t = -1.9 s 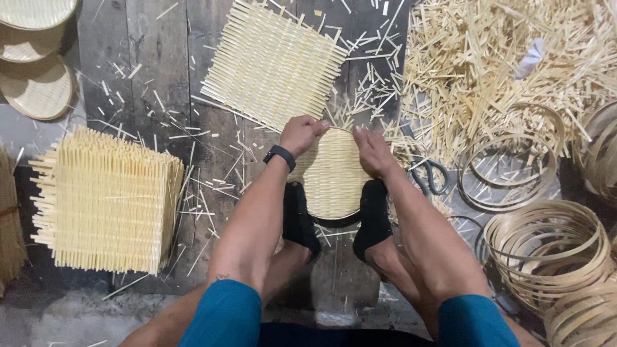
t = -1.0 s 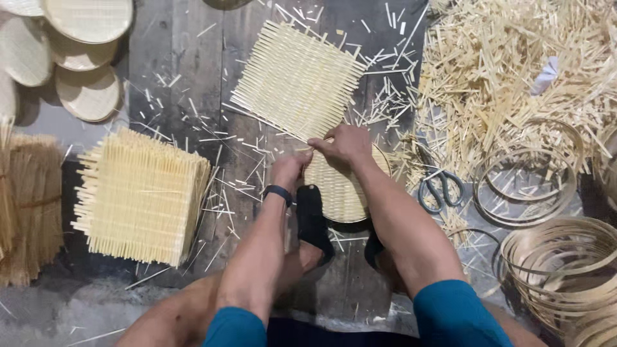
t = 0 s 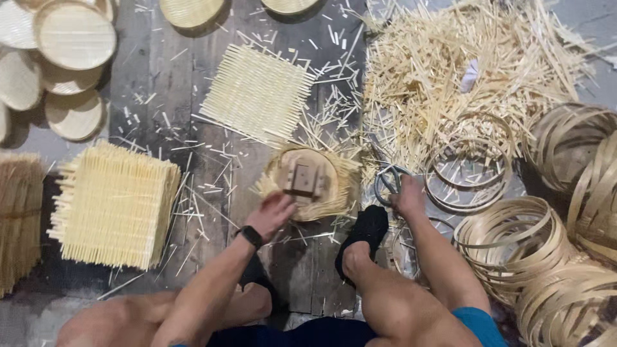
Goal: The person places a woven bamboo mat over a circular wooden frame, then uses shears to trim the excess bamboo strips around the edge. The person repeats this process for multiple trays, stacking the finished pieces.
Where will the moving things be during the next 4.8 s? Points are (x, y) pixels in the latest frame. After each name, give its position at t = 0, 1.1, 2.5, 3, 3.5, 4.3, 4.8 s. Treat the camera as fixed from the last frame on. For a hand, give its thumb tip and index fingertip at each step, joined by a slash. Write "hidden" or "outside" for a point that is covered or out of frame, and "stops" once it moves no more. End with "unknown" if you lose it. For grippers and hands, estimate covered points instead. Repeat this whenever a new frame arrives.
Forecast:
large metal shears: (388, 175) (418, 133) (353, 170) (357, 171) (355, 167) (353, 165) (351, 162)
left hand: (281, 218)/(293, 206) (317, 189)/(285, 158) (318, 201)/(313, 154) (313, 204)/(321, 161) (312, 202)/(319, 158) (302, 193)/(318, 160) (321, 195)/(291, 162)
right hand: (392, 195)/(404, 176) (417, 145)/(428, 151) (363, 188)/(376, 175) (366, 178)/(377, 168) (366, 176)/(373, 165) (362, 176)/(374, 168) (360, 180)/(372, 169)

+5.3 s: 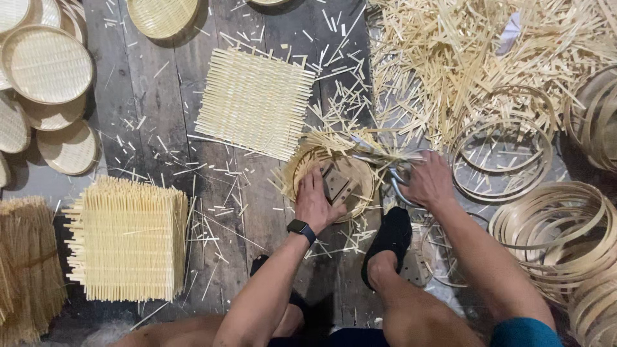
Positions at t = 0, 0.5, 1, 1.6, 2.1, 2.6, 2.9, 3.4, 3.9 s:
round woven bamboo tray: (333, 183) (334, 183) (333, 187) (335, 188) (334, 190) (331, 191) (330, 190) (330, 194) (327, 195)
round wooden mold with handle: (335, 183) (338, 184) (336, 189) (337, 189) (336, 190) (332, 192) (330, 191) (330, 195) (327, 196)
large metal shears: (386, 162) (385, 164) (391, 168) (391, 171) (382, 175) (383, 173) (379, 172) (374, 171) (399, 158)
woven bamboo offcut: (371, 147) (371, 147) (371, 147) (371, 147) (371, 147) (371, 147) (371, 147) (371, 147) (388, 142)
left hand: (343, 208)/(315, 164) (338, 213)/(324, 164) (327, 217)/(335, 167) (347, 216)/(330, 164) (338, 221)/(341, 169) (329, 224)/(347, 173) (354, 209)/(343, 172) (343, 225)/(354, 190) (330, 225)/(349, 196)
right hand: (392, 181)/(415, 164) (404, 176)/(412, 164) (400, 176)/(411, 165) (395, 174)/(405, 163) (389, 178)/(401, 162) (398, 178)/(405, 164) (394, 182)/(404, 164) (393, 184)/(403, 164) (407, 157)/(415, 155)

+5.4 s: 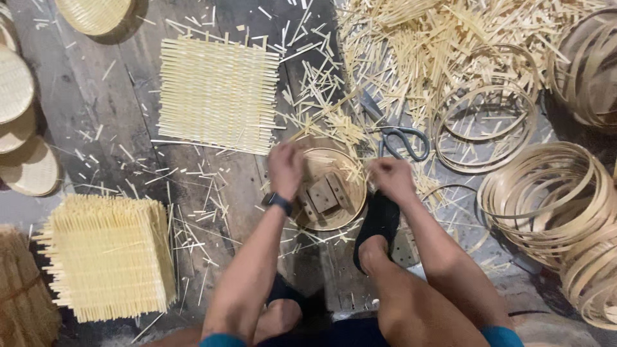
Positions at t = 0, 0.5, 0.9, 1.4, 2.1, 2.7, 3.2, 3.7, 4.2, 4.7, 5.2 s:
round woven bamboo tray: (326, 189) (323, 192) (317, 178) (304, 178) (287, 167) (192, 11) outside stops
round wooden mold with handle: (325, 193) (323, 195) (317, 177) (312, 175) (337, 171) (376, 176) (336, 167) (310, 163) (303, 179) (302, 183) hidden
square woven bamboo mat: (218, 94) (218, 94) (218, 94) (218, 94) (218, 94) (218, 94) (218, 94) (210, 97) (216, 100) (256, 122) (297, 176)
left hand: (301, 153)/(297, 145) (287, 187)/(282, 185) (292, 209)/(300, 207) (293, 207)/(288, 195) (307, 171)/(308, 148) (200, 52)/(212, 45) (313, 159)/(317, 162) (216, 142)/(213, 118) (225, 146)/(225, 128) (265, 185)/(273, 178) (259, 189)/(234, 177)
right hand: (370, 162)/(372, 168) (359, 183)/(363, 182) (349, 198)/(348, 199) (345, 191)/(352, 182) (352, 167)/(339, 159) (405, 183)/(387, 170) (372, 160)/(353, 151) (338, 174)/(332, 171) (331, 186)/(328, 180) (355, 155)/(341, 156) (354, 169)/(356, 162)

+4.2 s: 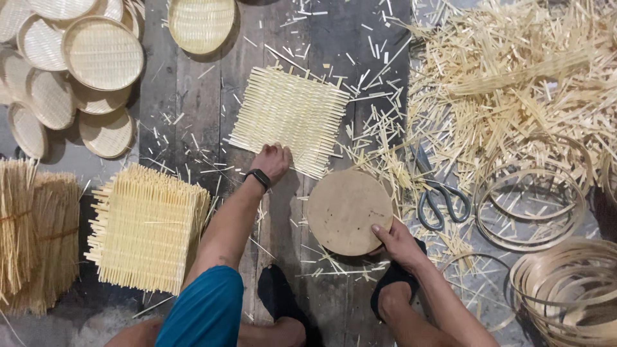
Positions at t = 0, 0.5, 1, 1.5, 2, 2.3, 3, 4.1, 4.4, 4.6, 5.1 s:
square woven bamboo mat: (289, 120) (329, 150) (346, 208) (350, 205) (353, 206) (370, 201) (366, 200) (351, 218) stops
thin bamboo hoop: hidden hidden hidden hidden hidden hidden (561, 204) (377, 285) (356, 270) (359, 247) (358, 195)
single thin bamboo strip: hidden hidden (455, 203) (455, 203) (458, 200) (477, 200) hidden hidden hidden hidden hidden
left hand: (280, 161)/(284, 146) (313, 207)/(322, 203) (305, 209)/(286, 192) (306, 205)/(299, 195) (308, 204)/(280, 182) (362, 231)/(368, 204) (360, 236)/(367, 208) (284, 222)/(299, 235) (282, 199)/(282, 223) (287, 191)/(288, 210) (314, 187)/(310, 176)
right hand: (374, 226)/(369, 220) (404, 204)/(388, 201) (397, 216)/(399, 211) (397, 218)/(400, 211) (499, 206)/(495, 209) (490, 192)/(479, 193) (522, 212)/(522, 214) (510, 279)/(464, 272) (437, 255)/(427, 280) (447, 215)/(423, 233) (402, 197)/(408, 186)

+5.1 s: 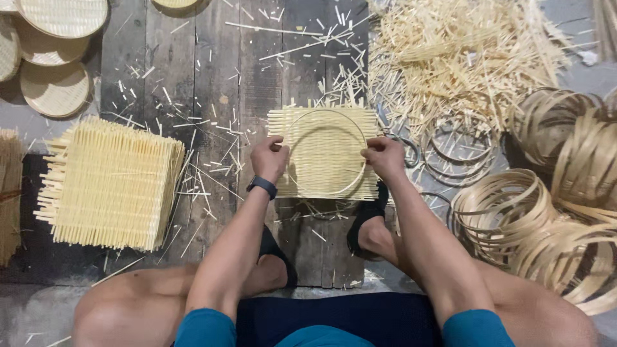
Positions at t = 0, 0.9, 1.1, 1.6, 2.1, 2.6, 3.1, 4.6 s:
thin bamboo hoop: (326, 152) (320, 151) (322, 159) (324, 165) (323, 173) (329, 167) (316, 167) (317, 161)
left hand: (286, 146)/(281, 138) (281, 152)/(276, 146) (283, 160)/(277, 153) (288, 162)/(282, 155) (284, 165)/(280, 158) (318, 131)/(318, 129) (311, 125)/(311, 126) (284, 141)/(282, 144)
right hand: (362, 151)/(366, 142) (358, 147)/(362, 141) (360, 154)/(363, 148) (363, 162)/(370, 156) (367, 162)/(376, 156) (298, 208)/(303, 173) (320, 128)/(319, 122) (295, 122)/(302, 125)

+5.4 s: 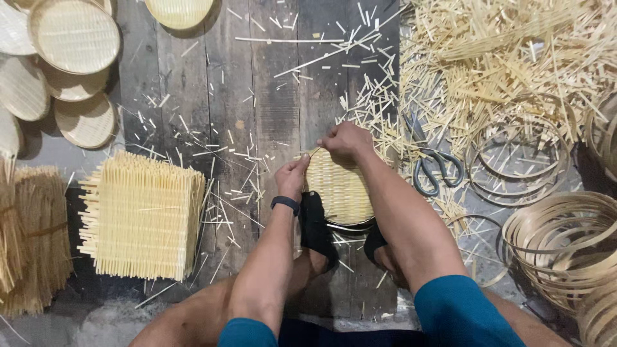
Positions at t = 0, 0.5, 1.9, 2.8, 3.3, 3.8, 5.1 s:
round wooden mold with handle: hidden hidden (342, 180) (350, 188) (349, 194) (349, 190) (344, 190)
large metal shears: (431, 159) (431, 159) (452, 179) (395, 182) (402, 182) (402, 180) (397, 178)
square woven bamboo mat: (341, 183) (354, 186) (340, 181) (350, 190) (348, 194) (346, 191) (340, 189)
left hand: (307, 157)/(307, 161) (346, 167)/(343, 144) (357, 195)/(332, 154) (358, 212)/(353, 164) (355, 215)/(365, 176) (359, 212)/(335, 167) (361, 209)/(324, 167)
right hand: (319, 143)/(328, 143) (554, 162)/(567, 144) (428, 194)/(433, 199) (407, 199)/(423, 194) (413, 188)/(421, 180) (413, 189)/(422, 181) (407, 188)/(422, 181)

